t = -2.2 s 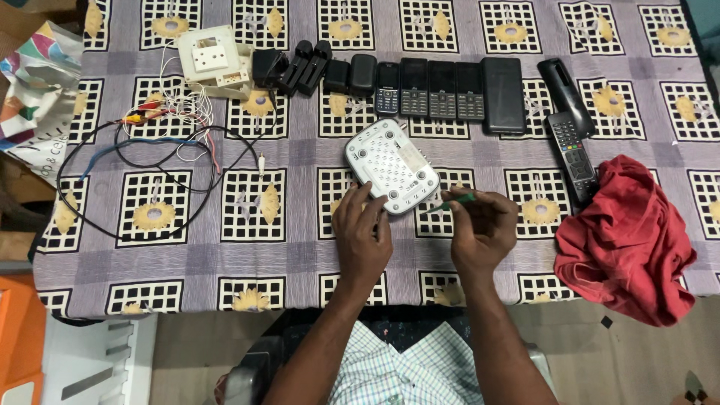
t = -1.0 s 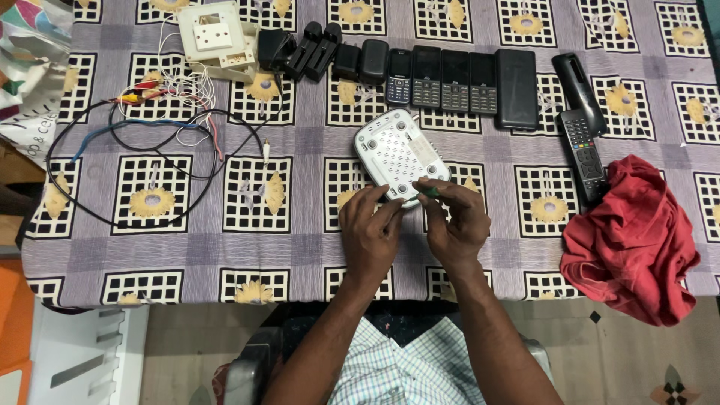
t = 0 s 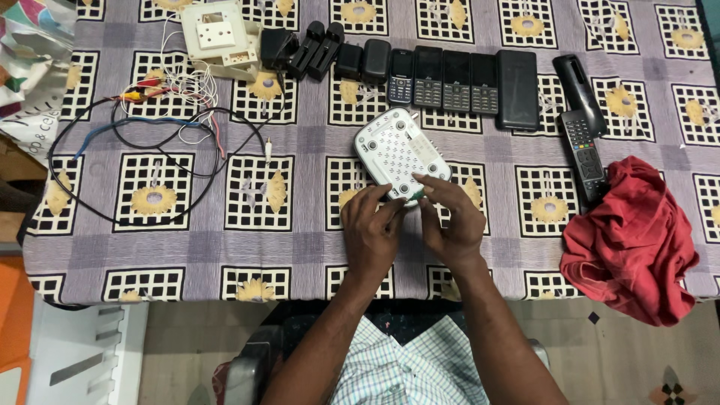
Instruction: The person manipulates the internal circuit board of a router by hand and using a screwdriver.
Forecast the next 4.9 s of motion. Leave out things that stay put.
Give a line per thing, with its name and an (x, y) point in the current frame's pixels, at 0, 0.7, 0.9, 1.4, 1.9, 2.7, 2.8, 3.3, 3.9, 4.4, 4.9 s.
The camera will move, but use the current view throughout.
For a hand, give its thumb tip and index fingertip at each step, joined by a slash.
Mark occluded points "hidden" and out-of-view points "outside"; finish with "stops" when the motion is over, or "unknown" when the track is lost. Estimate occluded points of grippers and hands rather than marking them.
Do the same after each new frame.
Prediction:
green screwdriver: (417, 196) (422, 198) (420, 198) (419, 198) (420, 199) (417, 200) (419, 198) (420, 197) (496, 176) (469, 188) (472, 186)
left hand: (404, 213)/(402, 202) (404, 215)/(399, 201) (404, 216)/(400, 201) (404, 216)/(401, 201) (403, 218)/(402, 202) (403, 216)/(403, 200) (403, 216)/(403, 201) (405, 216)/(404, 200) (413, 215)/(403, 201) (413, 218)/(400, 200) (422, 219)/(398, 200)
right hand: (420, 195)/(429, 188) (417, 195)/(436, 190) (422, 198)/(433, 193) (425, 197)/(431, 193) (420, 196)/(433, 195) (425, 197)/(433, 195) (422, 196)/(431, 196) (418, 196)/(430, 193) (495, 180)/(509, 166) (467, 201)/(460, 171) (469, 188)/(458, 178)

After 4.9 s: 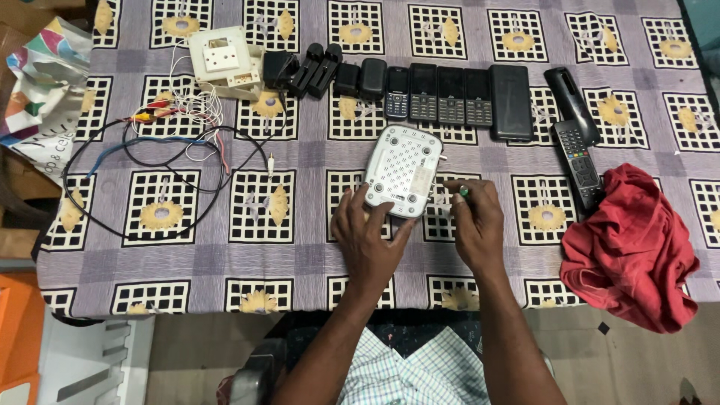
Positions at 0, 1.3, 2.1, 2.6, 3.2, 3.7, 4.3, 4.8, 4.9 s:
green screwdriver: (460, 194) (434, 195) (421, 200) stops
left hand: (414, 228)/(390, 210) (407, 226)/(406, 213) stops
right hand: (457, 196)/(447, 187) (433, 194)/(439, 174) (427, 202)/(430, 191) (424, 202)/(426, 194) (421, 200)/(430, 194) (421, 202)/(429, 197) (423, 198)/(428, 192) (418, 200)/(426, 193) (417, 199)/(424, 194)

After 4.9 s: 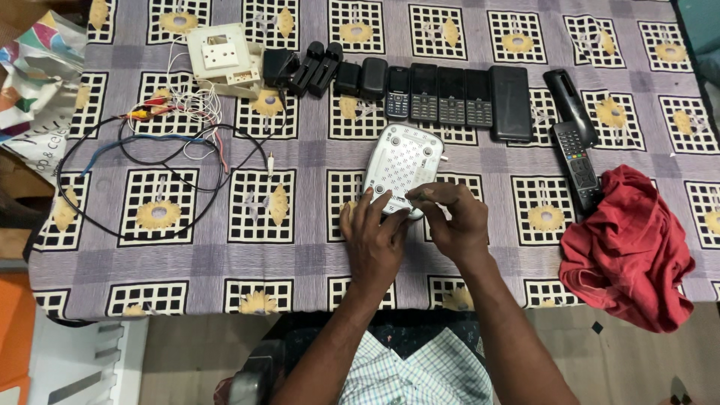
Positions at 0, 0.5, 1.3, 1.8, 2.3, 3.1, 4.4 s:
white router: (403, 171) (403, 168) (400, 170) (399, 169) (389, 172) (380, 182) (371, 190)
green screwdriver: (420, 201) (419, 207) (421, 201) (421, 203) (425, 192) (459, 196) (436, 194)
left hand: (407, 225)/(404, 214) (408, 224)/(405, 212) (413, 222)/(389, 196) (415, 222)/(391, 198) (402, 240)/(392, 215) (409, 251)/(402, 220) (415, 244)/(410, 210)
right hand: (420, 199)/(428, 194) (421, 203)/(429, 197) (426, 200)/(420, 189) (428, 201)/(426, 189) (434, 184)/(429, 178) (462, 191)/(472, 176) (445, 197)/(437, 178)

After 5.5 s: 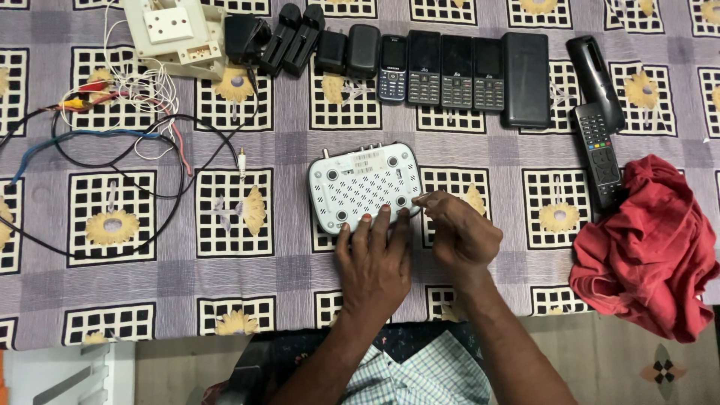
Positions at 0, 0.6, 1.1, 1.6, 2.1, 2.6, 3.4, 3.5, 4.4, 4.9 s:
white router: (366, 188) (370, 185) (368, 188) (361, 176) (360, 177) (360, 177) (364, 174) (364, 174) (367, 169) (361, 164)
green screwdriver: (426, 204) (445, 208) (448, 244) (440, 234) (426, 209) (419, 211) (412, 215) (410, 216) (412, 209) (457, 237)
left hand: (406, 250)/(403, 216) (397, 255)/(395, 217) (318, 228)/(321, 193) (374, 264)/(366, 229) (397, 260)/(392, 223) (394, 259)/(390, 222) (385, 258)/(383, 229) (384, 259)/(383, 228) (387, 256)/(384, 221) (368, 243)/(349, 205)
right hand: (438, 207)/(433, 206) (451, 202)/(447, 192) (456, 241)/(466, 227) (443, 230)/(450, 215) (425, 205)/(433, 186) (427, 207)/(420, 190) (411, 210)/(406, 193) (413, 211)/(408, 200) (418, 203)/(415, 191) (458, 231)/(472, 214)

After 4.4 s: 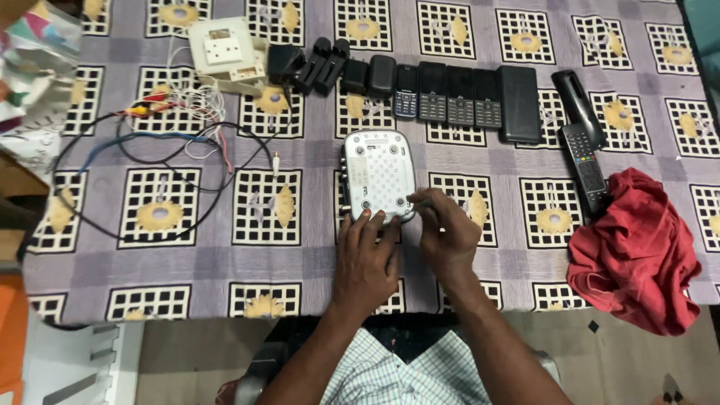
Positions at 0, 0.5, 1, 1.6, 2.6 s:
green screwdriver: (420, 206) (459, 225) (439, 208) (417, 197) (413, 196)
left hand: (396, 254)/(393, 222) (378, 243)/(363, 208) (393, 247)/(383, 204) stops
right hand: (424, 202)/(423, 189) (459, 221)/(471, 204) (444, 205)/(444, 183) (424, 195)/(420, 175) (413, 195)/(408, 175)

